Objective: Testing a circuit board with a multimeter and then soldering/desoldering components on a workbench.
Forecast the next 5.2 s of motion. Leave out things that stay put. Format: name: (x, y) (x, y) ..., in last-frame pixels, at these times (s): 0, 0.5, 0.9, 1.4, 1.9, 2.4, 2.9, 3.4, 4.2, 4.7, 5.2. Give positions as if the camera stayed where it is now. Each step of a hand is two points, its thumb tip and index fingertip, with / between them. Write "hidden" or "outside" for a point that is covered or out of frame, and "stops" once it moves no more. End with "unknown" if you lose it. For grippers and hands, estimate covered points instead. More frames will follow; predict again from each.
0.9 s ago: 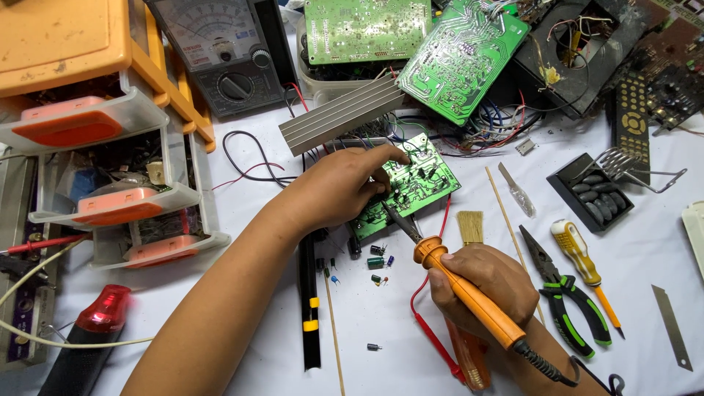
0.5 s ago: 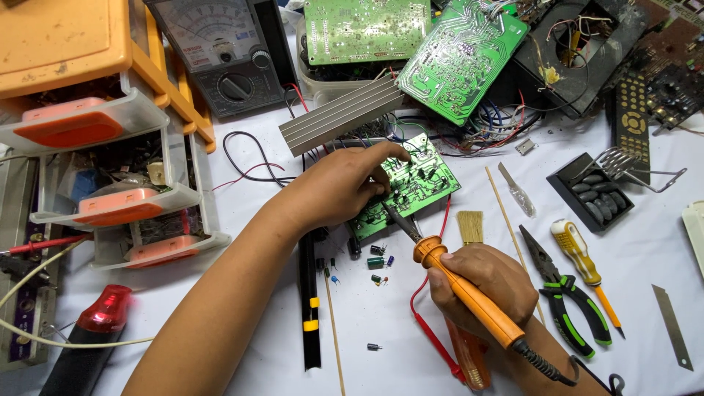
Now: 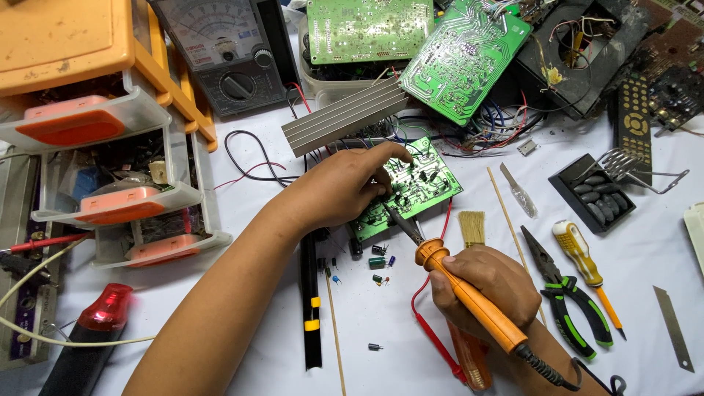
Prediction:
orange soldering iron: (453, 276) (454, 279) (453, 277) (473, 295) (538, 289) (552, 276) (546, 274) (544, 274) (542, 273) (532, 280) (534, 279)
left hand: (380, 189)/(406, 165) (379, 189)/(407, 164) (378, 190)/(408, 166) (375, 190)/(408, 166) (379, 190)/(406, 167) (374, 193)/(393, 182) (369, 207)/(386, 192) stops
right hand: (435, 275)/(448, 262) (435, 274)/(448, 266) (434, 275)/(447, 264) (460, 286)/(468, 284) (534, 289)/(546, 276) (548, 273)/(560, 265) (545, 270)/(555, 260) (541, 269)/(553, 262) (541, 271)/(552, 261) (525, 275)/(536, 265) (530, 275)/(541, 265)

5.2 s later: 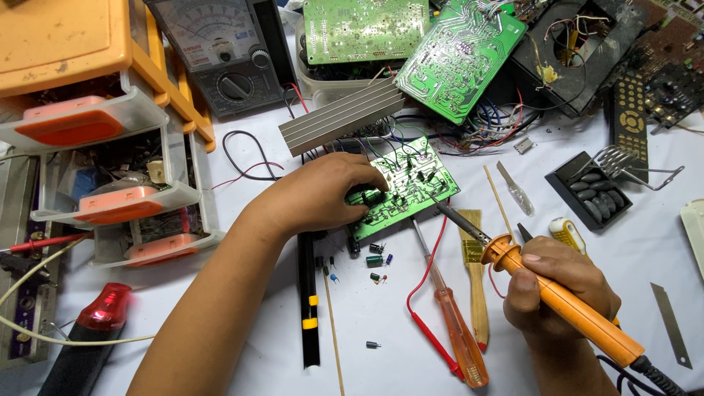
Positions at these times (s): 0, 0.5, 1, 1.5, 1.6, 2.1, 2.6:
orange soldering iron: (529, 275) (486, 284) (470, 272) (470, 274) (471, 273) (467, 272) (458, 270)
right hand: (525, 271)/(537, 261) (477, 275)/(482, 268) (461, 262)/(469, 259) (463, 263)/(471, 258) (464, 262)/(471, 258) (459, 260)/(468, 257) (449, 260)/(457, 256)

